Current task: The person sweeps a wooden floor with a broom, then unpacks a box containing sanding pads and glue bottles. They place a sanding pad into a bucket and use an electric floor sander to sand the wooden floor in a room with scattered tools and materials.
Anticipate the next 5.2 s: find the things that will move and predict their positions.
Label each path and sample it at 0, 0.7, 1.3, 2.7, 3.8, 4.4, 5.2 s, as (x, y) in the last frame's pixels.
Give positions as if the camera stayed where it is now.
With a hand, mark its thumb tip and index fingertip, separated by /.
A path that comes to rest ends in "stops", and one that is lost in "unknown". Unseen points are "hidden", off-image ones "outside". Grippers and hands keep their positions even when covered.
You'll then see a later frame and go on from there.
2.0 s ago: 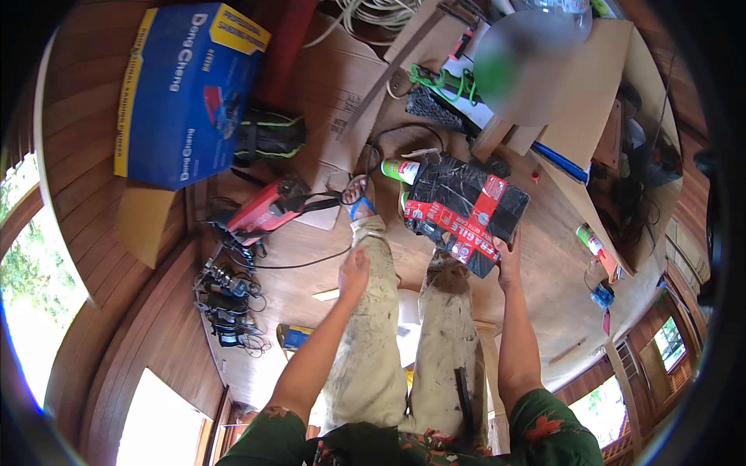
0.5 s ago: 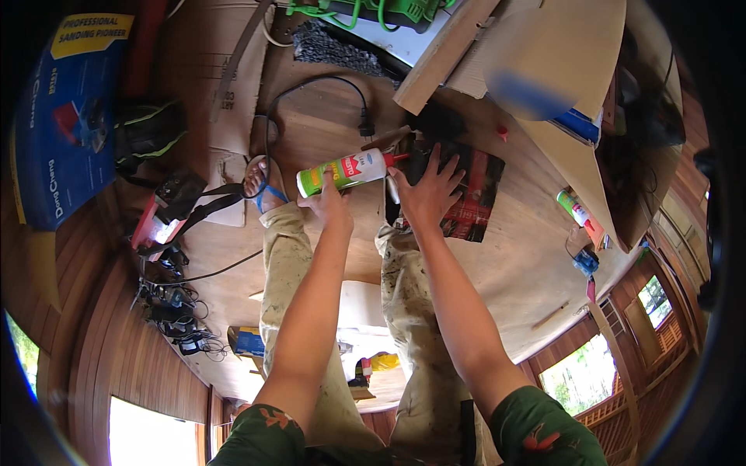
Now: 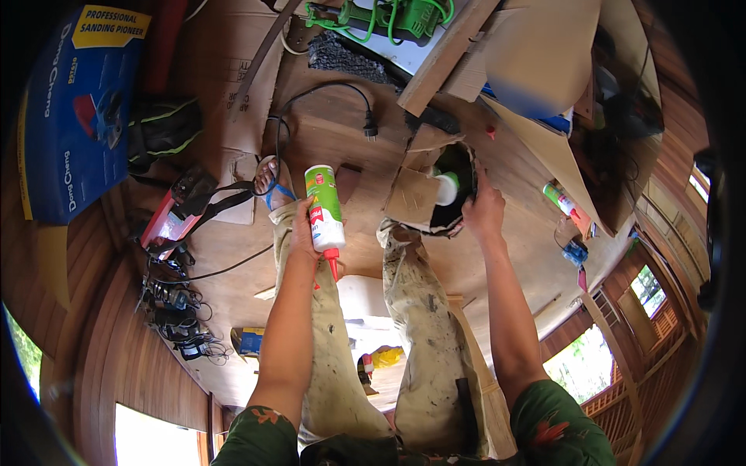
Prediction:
black-wrapped cardboard box with red fragile tape: (434, 184) (354, 172) (354, 172) (385, 254) (375, 287) (356, 291) (370, 313)
green and white glue bottle with red nozzle: (324, 212) (276, 197) (419, 229) (468, 181) stops
left hand: (309, 196)/(327, 198) (270, 184)/(288, 189) (343, 210)/(325, 200) (311, 214)/(315, 216) (334, 260)/(340, 264) (329, 247)/(337, 253) (347, 238)/(355, 255)
right hand: (470, 201)/(481, 159) (420, 159)/(430, 144) (413, 228)/(425, 197) (461, 255)/(437, 262) (401, 366)/(419, 329) (378, 397)/(386, 369) (418, 403)/(416, 397)

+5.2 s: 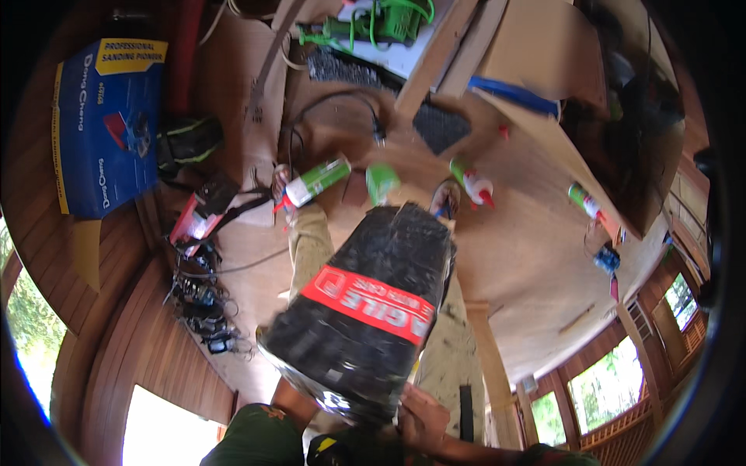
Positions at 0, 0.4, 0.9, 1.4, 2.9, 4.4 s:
black-wrapped cardboard box with red fragile tape: (364, 309) (419, 314) (364, 247) (371, 236) (416, 244) (414, 223)
green and white glue bottle with red nozzle: (471, 182) (471, 182) (471, 182) (469, 186) (441, 268) hidden
green and white glue bottle with red nozzle: (381, 184) (387, 152) (387, 152) (387, 152) (387, 152) (453, 230)
green and white glue bottle with red nozzle: hidden (373, 198) (362, 169) (362, 169) (362, 169) (370, 150)
left hand: (353, 239)/(364, 255) (377, 242)/(374, 250) (370, 289)/(381, 280) (413, 282)/(403, 269) (395, 288)/(390, 244) (363, 141)/(328, 133)
right hand: (404, 405)/(402, 398) (429, 351)/(425, 340) (508, 225)/(509, 221) (470, 202)/(478, 180) (442, 280)/(454, 261) (441, 234)/(452, 200)

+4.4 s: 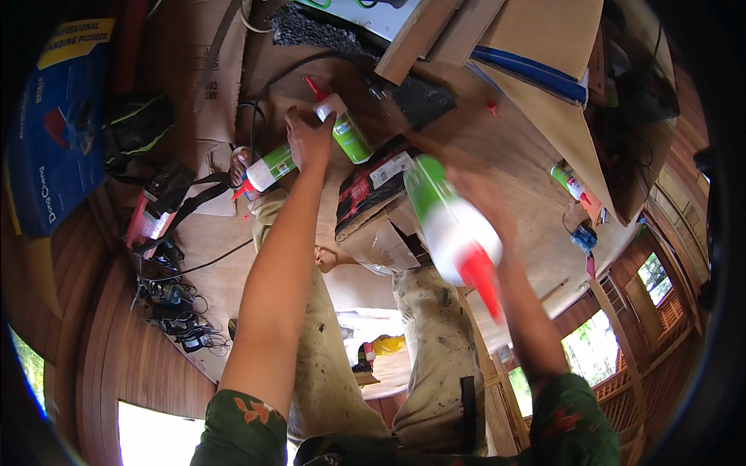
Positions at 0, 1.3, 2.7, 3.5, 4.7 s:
black-wrapped cardboard box with red fragile tape: (382, 207) (382, 207) (382, 207) (405, 203) (377, 187)
green and white glue bottle with red nozzle: (450, 224) (453, 277) hidden hidden hidden
green and white glue bottle with red nozzle: (343, 126) (348, 264) (468, 310) (487, 281) (407, 289)
left hand: (334, 116)/(293, 107) (346, 277)/(306, 262) (454, 364)/(468, 330) (437, 264)/(430, 251) (372, 218)/(362, 226)
right hand: (436, 229)/(454, 191) (447, 281)/(466, 269) (473, 286)/(462, 265) (485, 278)/(492, 244) (407, 278)/(394, 247)

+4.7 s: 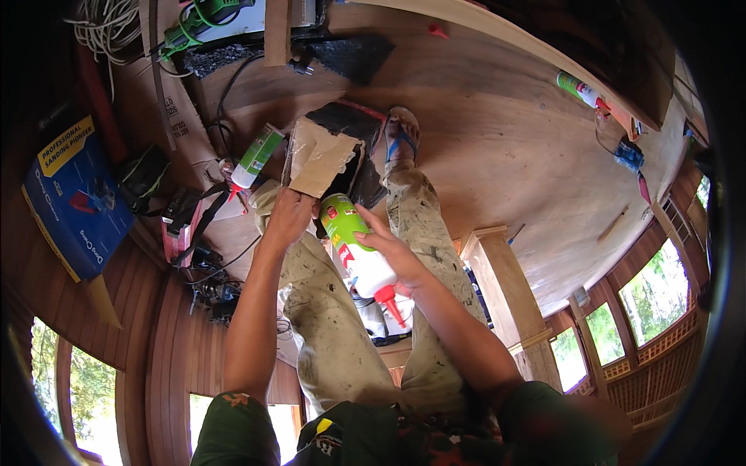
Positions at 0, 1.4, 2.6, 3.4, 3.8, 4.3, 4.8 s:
black-wrapped cardboard box with red fragile tape: (332, 154) (362, 161) (373, 165) (335, 164) (340, 161) (359, 168) (359, 165)
green and white glue bottle with red nozzle: (256, 157) (292, 204) (421, 259) (381, 240) (393, 235) (390, 232) (390, 222)
left hand: (314, 186)/(316, 195) (303, 222)/(297, 217) (353, 223)/(355, 192) (339, 236)/(329, 177) (346, 215)/(333, 172) (387, 216)/(384, 176) (381, 222)/(379, 205)
right hand: (355, 236)/(355, 207) (359, 277)/(370, 245) (423, 288)/(440, 259) (411, 271)/(395, 233) (423, 264)/(414, 222) (388, 240)/(396, 220) (392, 238)/(408, 221)

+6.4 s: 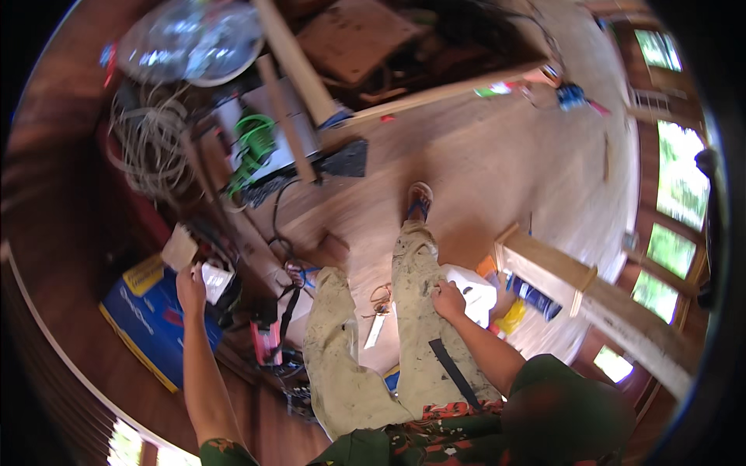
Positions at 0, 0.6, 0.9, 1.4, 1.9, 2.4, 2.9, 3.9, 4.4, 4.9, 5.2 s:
stick hand broom: (606, 157) (606, 157) (606, 157) (606, 157) (606, 157) (606, 157) (606, 157) (606, 157) (605, 155) (616, 180) (623, 187)
left hand: (201, 267)/(196, 267) (407, 289)/(404, 281) (471, 157)/(464, 149) (516, 112)/(509, 113) (620, 95)/(613, 95) (603, 118)/(601, 120) (618, 115)/(614, 115) (632, 139)/(628, 137) (633, 140)/(629, 139) (626, 144)/(621, 143) (626, 160)/(622, 159)
right hand: (434, 293)/(437, 285) (466, 284)/(457, 280) (468, 291)/(454, 285) (538, 264)/(533, 257) (565, 241)/(558, 240) (613, 221)/(609, 221) (614, 195)/(609, 194) (623, 195)/(618, 197) (604, 141)/(600, 144) (617, 175)/(617, 176) (624, 184)/(624, 186)

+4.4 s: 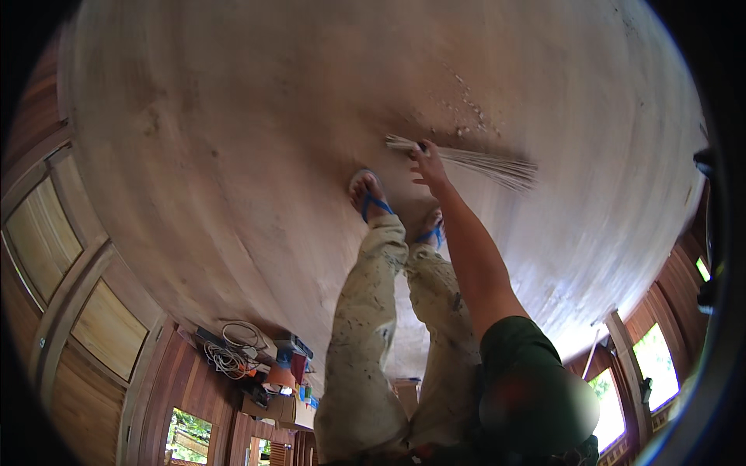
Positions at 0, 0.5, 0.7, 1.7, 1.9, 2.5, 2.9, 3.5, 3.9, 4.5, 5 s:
stick hand broom: (463, 160) (539, 223) (584, 209) (362, 408) (360, 407) (368, 386) (360, 351) (357, 388) (373, 363) (367, 381) (368, 390)
left hand: (359, 394)/(355, 387) (370, 381)/(367, 371) (397, 395)/(396, 385) (479, 403)/(478, 397) (455, 413)/(453, 408) (421, 413)/(419, 407) (424, 415)/(423, 409) (419, 415)/(419, 409) (417, 415)/(418, 410) (412, 415)/(412, 410) (393, 412)/(397, 408)
right hand: (416, 149)/(425, 142) (531, 221)/(530, 225) (569, 231)/(572, 236) (395, 416)/(398, 414) (378, 416)/(378, 410) (389, 397)/(387, 394) (382, 362)/(378, 356) (371, 385)/(367, 381) (390, 375)/(390, 370) (376, 384)/(374, 380) (368, 393)/(366, 390)

